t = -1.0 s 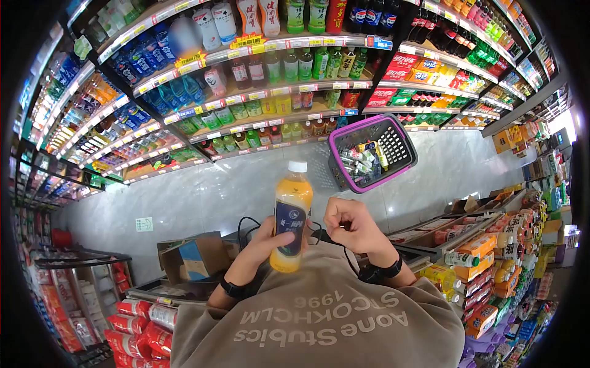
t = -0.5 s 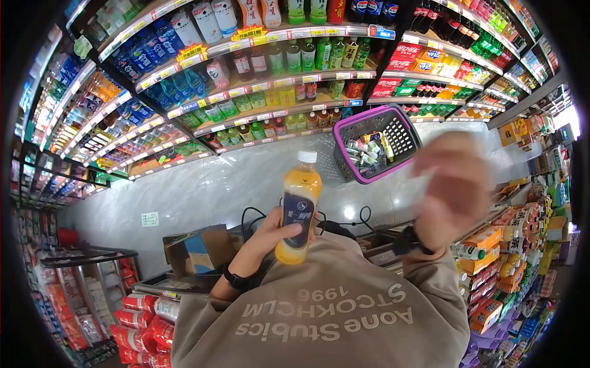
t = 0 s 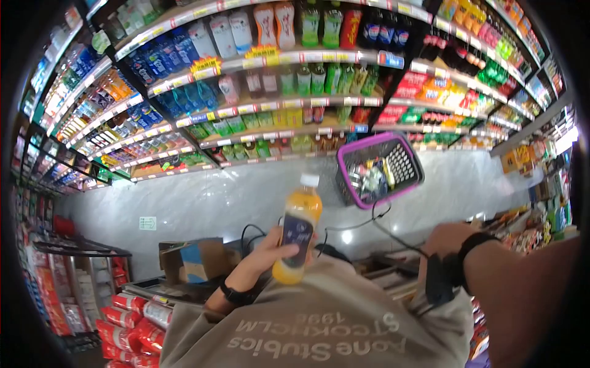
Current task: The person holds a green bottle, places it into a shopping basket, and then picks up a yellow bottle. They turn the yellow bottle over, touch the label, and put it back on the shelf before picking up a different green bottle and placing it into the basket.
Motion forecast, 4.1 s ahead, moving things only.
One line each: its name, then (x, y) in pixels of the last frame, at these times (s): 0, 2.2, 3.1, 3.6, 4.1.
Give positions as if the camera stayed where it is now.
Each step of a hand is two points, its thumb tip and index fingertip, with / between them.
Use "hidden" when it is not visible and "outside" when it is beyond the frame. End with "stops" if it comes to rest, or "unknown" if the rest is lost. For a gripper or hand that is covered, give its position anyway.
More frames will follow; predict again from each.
yellow milk tea bottle with navy label and white cap: (297, 232) (270, 185) (305, 211) (313, 222) (303, 225)
left hand: (296, 249)/(313, 236) (268, 203)/(288, 205) (315, 238)/(305, 217) (286, 243)/(286, 232) (293, 250)/(291, 245)

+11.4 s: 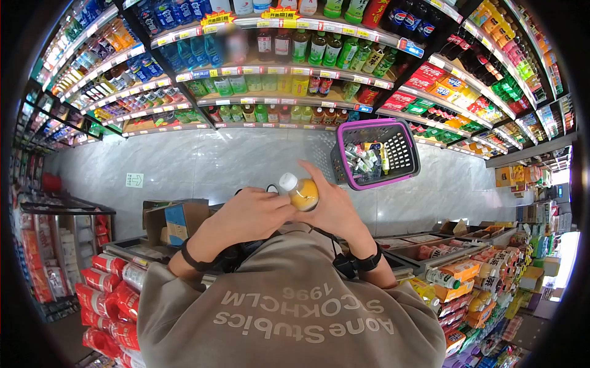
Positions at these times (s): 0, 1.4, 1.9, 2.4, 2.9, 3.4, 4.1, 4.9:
yellow milk tea bottle with navy label and white cap: (302, 193) (304, 193) (300, 195) (301, 194) (301, 196) (305, 193) (318, 151) (297, 72)
left hand: (282, 220)/(284, 214) (282, 219)/(284, 214) (283, 223)/(278, 221) (286, 221)/(283, 215) (287, 221)/(281, 218) (285, 217)/(279, 213) (302, 209)/(296, 176) (284, 116)/(283, 95)
right hand: (296, 216)/(303, 161) (297, 216)/(302, 160) (292, 216)/(297, 164) (293, 218)/(299, 162) (296, 217)/(299, 163) (292, 216)/(303, 161) (355, 125)/(329, 113) (290, 79)/(289, 67)

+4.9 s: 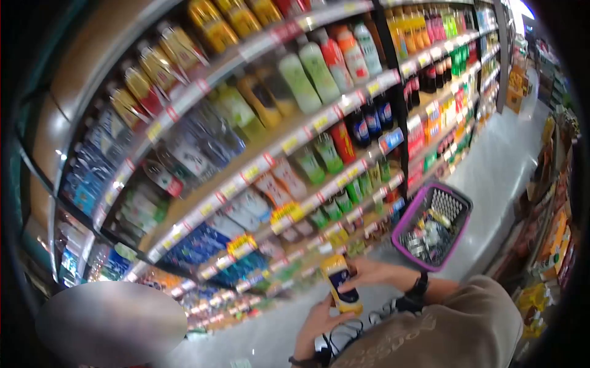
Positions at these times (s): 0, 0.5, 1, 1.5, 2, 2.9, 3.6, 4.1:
yellow milk tea bottle with navy label and white cap: (341, 282) (349, 249) (303, 183) (266, 99) (273, 92) (278, 92) stops
left hand: (354, 315)/(342, 293) (363, 282)/(351, 265) (334, 189)/(312, 178) (292, 113)/(274, 109) (290, 103)/(276, 104) (343, 195)/(337, 185) (325, 227)/(316, 220) (325, 242)/(316, 235)
right hand: (340, 292)/(331, 276) (358, 261)/(346, 251) (401, 194)/(405, 188) (410, 184)/(416, 176) (416, 182)/(419, 175) (425, 185)/(422, 183) (398, 197)/(398, 196) (391, 206)/(389, 205)

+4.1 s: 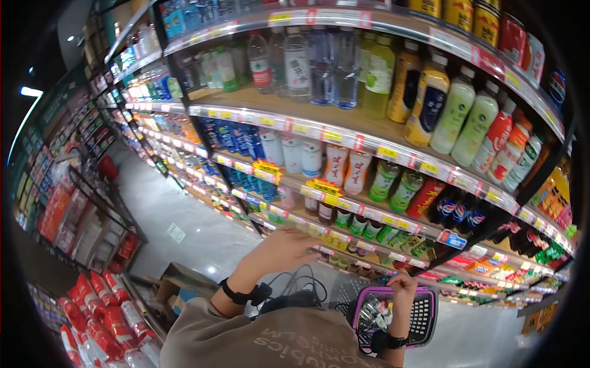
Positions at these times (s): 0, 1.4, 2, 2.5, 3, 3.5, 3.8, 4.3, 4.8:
yellow milk tea bottle with navy label and white cap: (395, 306) (395, 306) (395, 306) (397, 306) (391, 327) (343, 291) (208, 310) (166, 318) (160, 312)
left hand: (316, 257)/(318, 244) (392, 301)/(398, 300) (398, 313)/(395, 312) (393, 310)/(394, 301) (390, 325)/(390, 316) (328, 310)/(327, 287) (206, 326)/(206, 306) (163, 336)/(181, 319) (158, 329)/(172, 312)
right hand: (390, 287)/(390, 286) (395, 364)/(398, 360) (405, 353)/(408, 350) (387, 363)/(390, 361) (388, 362)/(391, 361) (366, 354)/(370, 348) outside/(328, 367) outside outside

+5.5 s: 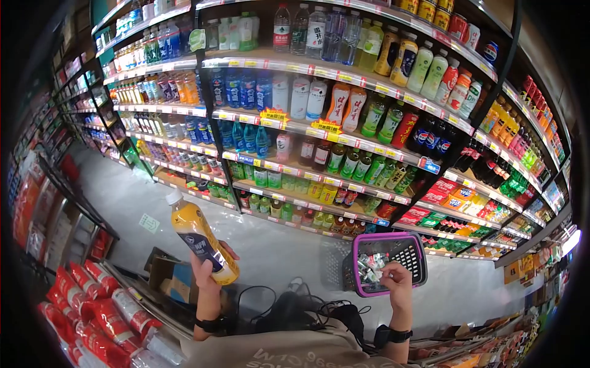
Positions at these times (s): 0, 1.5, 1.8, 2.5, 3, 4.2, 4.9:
yellow milk tea bottle with navy label and white cap: (202, 239) (253, 243) (264, 246) (263, 250) (214, 245) (193, 232) (285, 193)
left hand: (207, 263)/(211, 235) (256, 265)/(249, 240) (267, 269)/(263, 243) (259, 267)/(251, 245) (213, 259)/(200, 237) (197, 240)/(200, 238) (268, 204)/(266, 201)
right hand: (381, 281)/(382, 271) (401, 285)/(404, 282) (397, 289)/(404, 288) (405, 297)/(407, 291) (392, 286)/(393, 282) (375, 284)/(379, 289) (415, 284)/(417, 283)

